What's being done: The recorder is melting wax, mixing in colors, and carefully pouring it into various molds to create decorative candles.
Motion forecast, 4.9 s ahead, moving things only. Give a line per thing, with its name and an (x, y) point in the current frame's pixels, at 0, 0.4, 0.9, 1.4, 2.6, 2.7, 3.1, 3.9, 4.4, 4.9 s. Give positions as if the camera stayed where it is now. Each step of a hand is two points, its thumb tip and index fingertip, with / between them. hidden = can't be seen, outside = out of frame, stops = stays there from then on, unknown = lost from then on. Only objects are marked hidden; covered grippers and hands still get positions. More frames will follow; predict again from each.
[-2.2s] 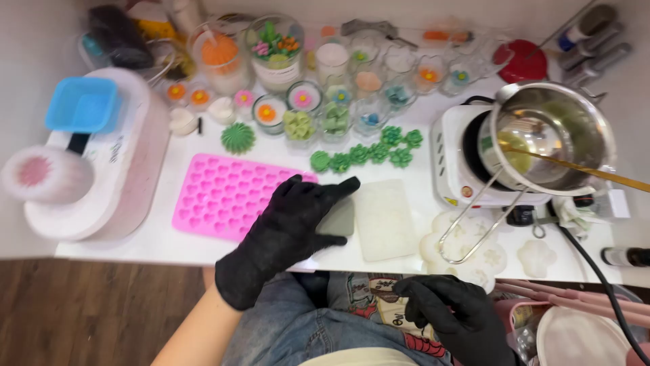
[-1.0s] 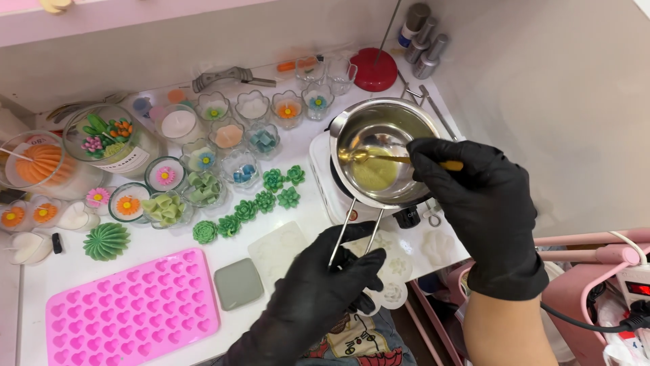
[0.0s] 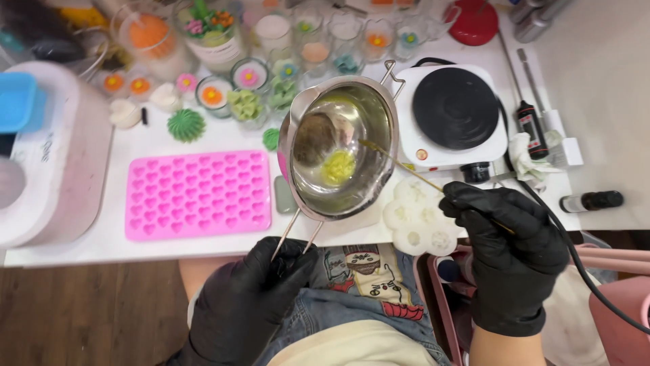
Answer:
steel melting pot with wire handle: (338, 148) (294, 175) (302, 191) (307, 189) (317, 188) (317, 188) (305, 190) (289, 178) (306, 169) (320, 165)
long gold spoon: (427, 182) (361, 197) (367, 198) (371, 197) (380, 195) (380, 195) (375, 193) (379, 191) (381, 182) (385, 183)
left hand: (304, 272)/(299, 249) (274, 283)/(265, 259) (269, 292)/(259, 267) (264, 289)/(262, 267) (266, 288)/(266, 274) (267, 288)/(264, 274) (270, 287)/(264, 261) (264, 279)/(252, 259) (270, 260)/(259, 255) (265, 264)/(263, 251)
right hand: (462, 208)/(469, 200) (400, 218)/(395, 204) (415, 209)/(404, 195) (415, 206)/(405, 191) (420, 201)/(407, 188) (419, 200)/(407, 187) (420, 200)/(409, 187) (425, 200)/(413, 186) stops

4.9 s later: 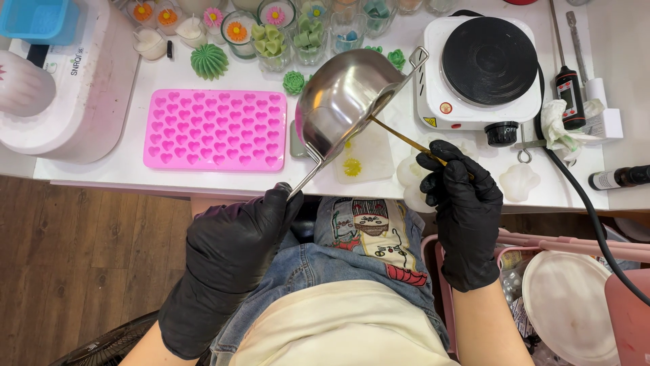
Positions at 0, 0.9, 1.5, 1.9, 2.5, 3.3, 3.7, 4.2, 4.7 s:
steel melting pot with wire handle: (350, 103) (366, 107) (373, 108) (379, 112) (380, 109) (376, 109) (371, 108) (371, 105) (366, 99)
long gold spoon: (412, 142) (413, 144) (415, 150) (415, 155) (414, 153) (415, 153) (414, 151) stops
left hand: (282, 207)/(282, 194) (276, 211)/(284, 187) (273, 209)/(282, 182) (272, 204)/(283, 180) (271, 203)/(281, 178) (266, 206)/(276, 178) (264, 206)/(267, 177) (262, 203)/(268, 176) (267, 205)/(266, 174)

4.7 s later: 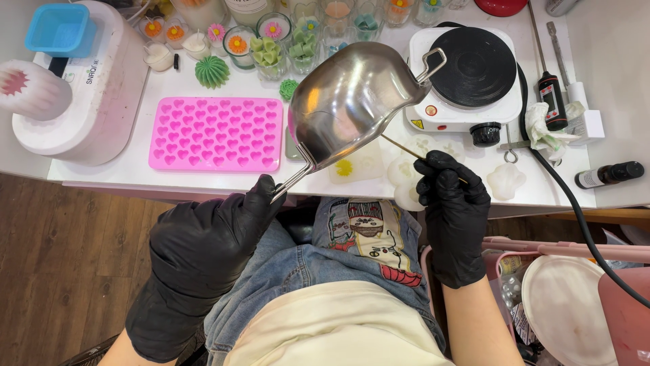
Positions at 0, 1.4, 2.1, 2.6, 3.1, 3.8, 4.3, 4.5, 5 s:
steel melting pot with wire handle: (355, 104) (346, 87) (347, 85) (345, 82) (345, 79) (342, 78) (348, 86) stops
long gold spoon: (408, 151) (408, 145) (409, 146) (408, 145) (409, 145) (409, 146) (389, 150) stops
right hand: (446, 175)/(441, 158) (453, 174)/(444, 157) (452, 174)/(444, 157) (452, 173)/(444, 156) (452, 173)/(445, 156) (452, 174)/(444, 157) (428, 178)/(421, 161) stops

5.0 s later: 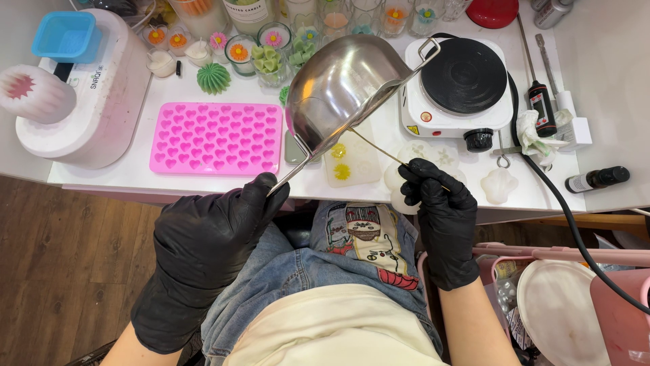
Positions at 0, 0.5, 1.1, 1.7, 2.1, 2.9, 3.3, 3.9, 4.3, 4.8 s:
steel melting pot with wire handle: (347, 94) (345, 94) (345, 97) (343, 95) (348, 94) (329, 99) (331, 92) (484, 70) (510, 75) (503, 75)
long gold spoon: (388, 155) (387, 154) (389, 153) (390, 152) (399, 152) (406, 146) (456, 137) (595, 67) (556, 88) (521, 103)
left hand: (276, 204)/(263, 176) (276, 203)/(262, 181) (274, 203)/(261, 184) (272, 202)/(259, 185) (273, 203)/(261, 180) (276, 198)/(266, 183) (290, 176)/(293, 189) (433, 114)/(439, 138) (434, 104)/(461, 144) (269, 146)/(283, 138)
right hand: (428, 181)/(422, 165) (426, 181)/(420, 165) (427, 179)/(418, 163) (429, 179)/(419, 161) (435, 180)/(427, 162) (449, 178)/(437, 158) (525, 163)/(502, 147) outside (620, 80)/(613, 74) unknown

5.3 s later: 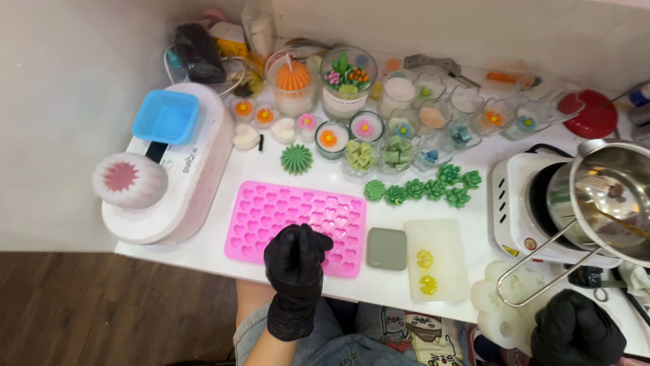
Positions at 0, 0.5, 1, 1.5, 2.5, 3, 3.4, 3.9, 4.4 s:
round green wax rosette: (374, 190) (374, 190) (389, 193) (404, 195) (584, 219) stops
pointed green wax succulent: (395, 194) (395, 194) (395, 194) (395, 194) (395, 194) (395, 194) (395, 194) (398, 199) (593, 207)
left hand: (306, 229)/(313, 236) (363, 223)/(363, 203) (377, 205)/(372, 178) (412, 208)/(403, 176) (599, 172)/(593, 158) (377, 207)/(377, 197) (384, 212)/(379, 192) (404, 215)/(399, 190) (617, 226)/(622, 195)

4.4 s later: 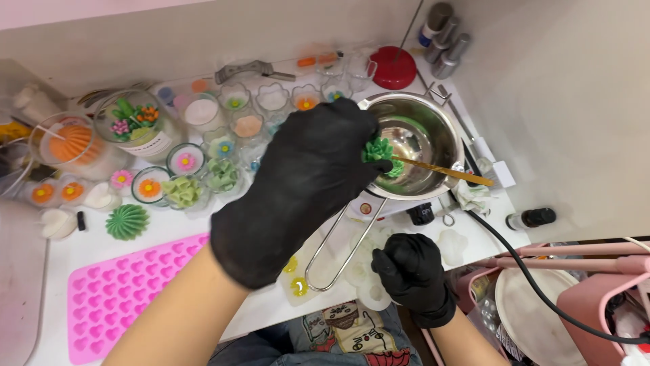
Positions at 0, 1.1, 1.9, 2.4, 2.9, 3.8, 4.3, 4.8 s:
pointed green wax succulent: (378, 151) (401, 156) stops
curved metal tweezers: hidden hidden (482, 216) (526, 195) (471, 246) (343, 265) (343, 264) (341, 257)
left hand: (384, 165)/(370, 139) (201, 303)/(212, 287) (239, 305)/(233, 280) (233, 296)/(233, 277) (226, 288)/(233, 268) (223, 288)/(220, 263) stops
right hand: (375, 251)/(386, 265) (395, 235)/(396, 248) (478, 218)/(477, 200) (517, 196)/(531, 186) (469, 243)/(464, 225) (342, 266)/(330, 252) (344, 260)/(333, 252) (343, 258)/(332, 242)

